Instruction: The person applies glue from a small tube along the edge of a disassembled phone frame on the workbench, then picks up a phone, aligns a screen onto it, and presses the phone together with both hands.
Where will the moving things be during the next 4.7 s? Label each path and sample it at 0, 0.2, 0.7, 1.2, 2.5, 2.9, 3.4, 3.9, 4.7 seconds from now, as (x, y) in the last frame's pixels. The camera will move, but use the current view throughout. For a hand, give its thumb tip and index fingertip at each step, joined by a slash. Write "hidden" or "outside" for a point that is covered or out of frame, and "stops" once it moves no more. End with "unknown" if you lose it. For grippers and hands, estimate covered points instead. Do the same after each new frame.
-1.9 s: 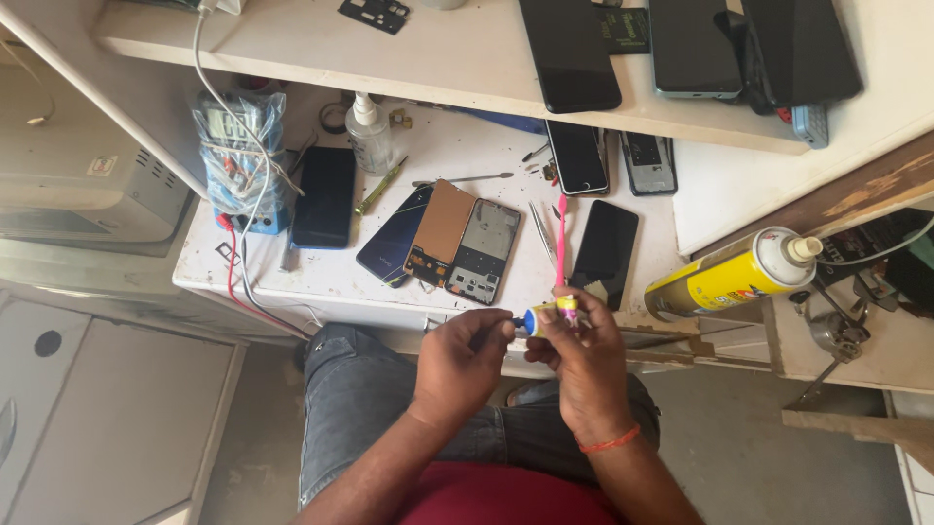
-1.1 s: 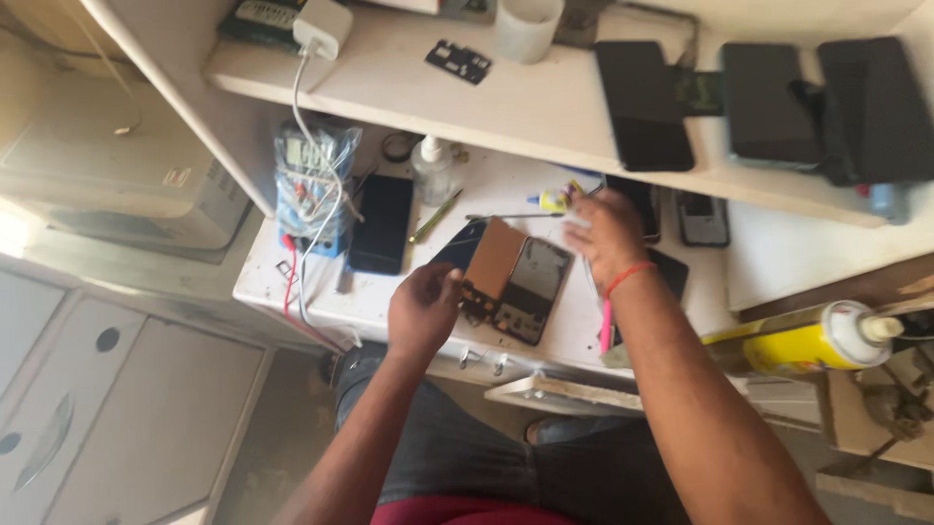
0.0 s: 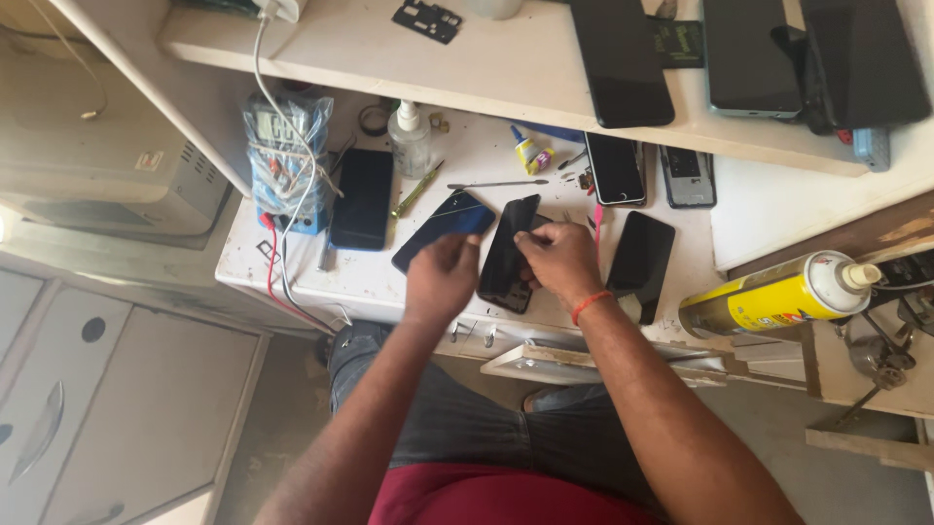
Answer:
left hand: (476, 241)/(473, 240) (464, 246)/(464, 244) (491, 306)/(473, 277) (490, 311)/(483, 273) (496, 313)/(492, 274) (496, 313)/(492, 274) (495, 314)/(488, 271) (493, 318)/(489, 274) (506, 284)/(483, 265)
right hand: (516, 236)/(519, 247) (521, 240)/(524, 253) (536, 250)/(538, 261) (538, 247)/(541, 259) (539, 251)/(550, 258) (538, 251)/(549, 259) (531, 262)/(541, 240) (518, 296)/(503, 246) (530, 237)/(545, 211)

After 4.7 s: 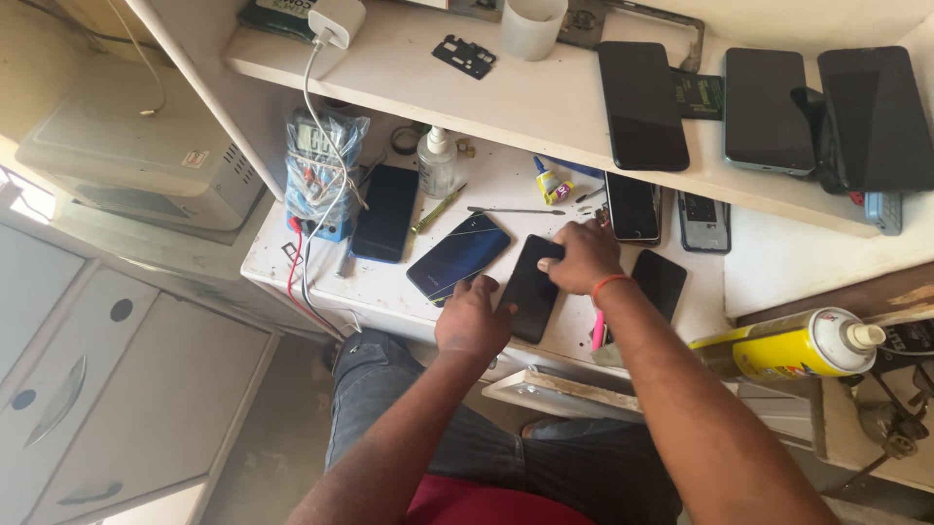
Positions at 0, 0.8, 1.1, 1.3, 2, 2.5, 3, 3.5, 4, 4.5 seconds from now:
left hand: (514, 308)/(493, 287) (510, 301)/(500, 289) (506, 297)/(499, 283) (502, 296)/(499, 282) (542, 265)/(541, 246) (520, 252)/(524, 241) (540, 272)/(545, 254) (518, 272)/(524, 256) (488, 281)/(492, 271) (488, 288)/(494, 279)
right hand: (543, 264)/(560, 240) (576, 249)/(569, 236) (560, 242)/(560, 242) (559, 240)/(559, 238) (552, 249)/(554, 246) (556, 248)/(556, 234) (569, 259)/(569, 253) (571, 281)/(572, 274) (567, 288)/(564, 275) (577, 301)/(577, 285)

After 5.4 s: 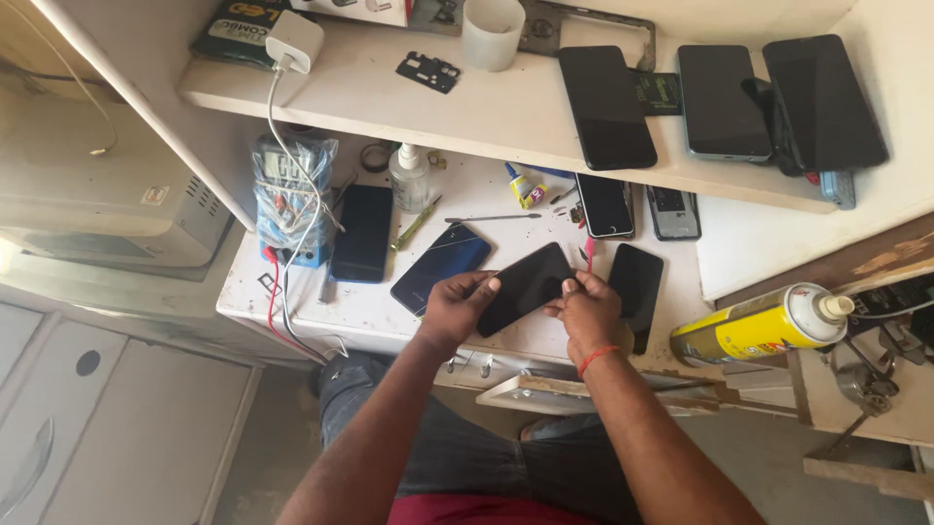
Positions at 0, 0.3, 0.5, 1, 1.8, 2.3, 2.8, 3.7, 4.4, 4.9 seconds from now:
smartphone with rose-gold frame and black replacement screen: (522, 289) (519, 281) (516, 275) (535, 272) (531, 275) (514, 285) (515, 292) (519, 293) (523, 294) (512, 297)
left hand: (497, 284)/(502, 277) (499, 285)/(498, 267) (499, 276)/(496, 257) (510, 292)/(504, 273) (492, 291)/(496, 275) (473, 279)/(473, 259) (460, 276)/(465, 259) (463, 269)/(475, 265) stops
right hand: (563, 277)/(561, 264) (561, 270)/(555, 262) (549, 261)/(549, 261) (546, 278)/(553, 271) (564, 280)/(557, 281) (535, 305)/(538, 301) (533, 311)/(538, 296) (548, 305)/(551, 285) (547, 303)/(561, 277) (526, 304)/(538, 298)

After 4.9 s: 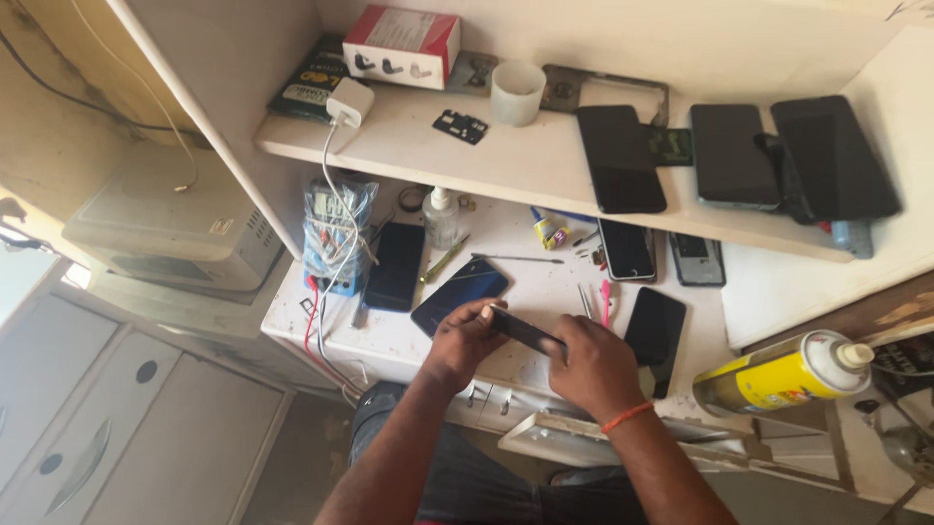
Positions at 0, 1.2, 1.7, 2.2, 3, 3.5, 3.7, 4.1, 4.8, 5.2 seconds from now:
smartphone with rose-gold frame and black replacement screen: (533, 335) (554, 309) (559, 308) (564, 306) (531, 311) (542, 308) (552, 304) (557, 305) (554, 307) (523, 319)
left hand: (490, 305)/(502, 301) (553, 298)/(542, 286) (394, 355)/(407, 357) (536, 278)/(546, 267) (530, 326)/(538, 316) (535, 345)/(531, 302) (542, 346)/(544, 316) (541, 343)/(546, 324) (537, 300)/(538, 297) (511, 292)/(534, 294)
right hand: (546, 342)/(559, 337) (552, 304)/(553, 289) unknown

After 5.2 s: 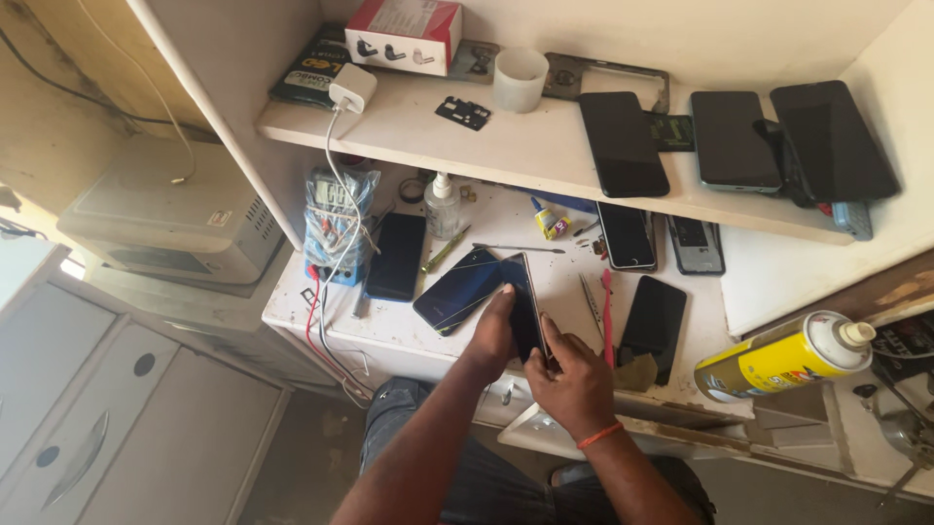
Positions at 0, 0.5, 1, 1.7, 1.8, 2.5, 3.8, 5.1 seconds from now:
smartphone with rose-gold frame and black replacement screen: (524, 309) (520, 312) (525, 314) (523, 312) (523, 312) (502, 313) (520, 317) (524, 318)
left hand: (512, 282)/(535, 284) (514, 300)/(521, 281) (515, 312)/(520, 285) (522, 321)/(516, 287) (519, 319)/(517, 289) (492, 299)/(516, 320) (521, 305)/(527, 296) (532, 313)/(525, 295)
right hand: (536, 351)/(544, 312) (513, 362)/(527, 315) (518, 366)/(534, 317) (512, 364)/(530, 320) (505, 369)/(527, 321) (499, 382)/(507, 340) (510, 389)/(518, 351) (513, 390)/(520, 354)

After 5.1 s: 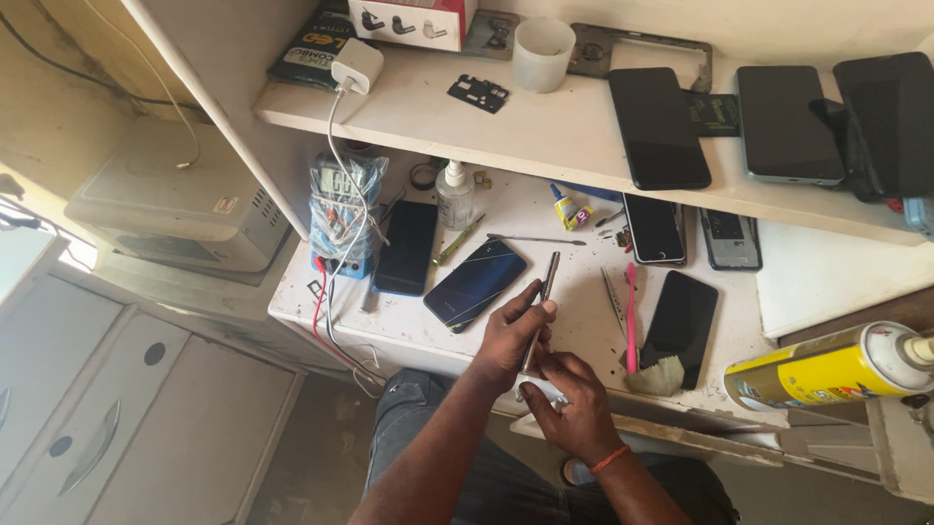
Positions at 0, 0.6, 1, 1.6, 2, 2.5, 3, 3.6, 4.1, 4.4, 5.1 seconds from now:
left hand: (548, 308)/(541, 287) (555, 315)/(542, 287) (551, 314)/(540, 285) (553, 320)/(536, 286) (555, 326)/(537, 284) (556, 325)/(536, 284) (552, 323)/(536, 284) (551, 323)/(536, 285) (552, 322)/(536, 284) (549, 321)/(534, 285) (532, 310)/(535, 286)
right hand: (527, 388)/(535, 351) (554, 359)/(572, 301) (554, 353)/(570, 296) (548, 365)/(565, 302) (545, 368)/(567, 302) (543, 368)/(567, 306) (543, 368)/(561, 314) (540, 366)/(564, 302) (536, 369)/(562, 302) (536, 369)/(563, 301) (539, 360)/(545, 297)

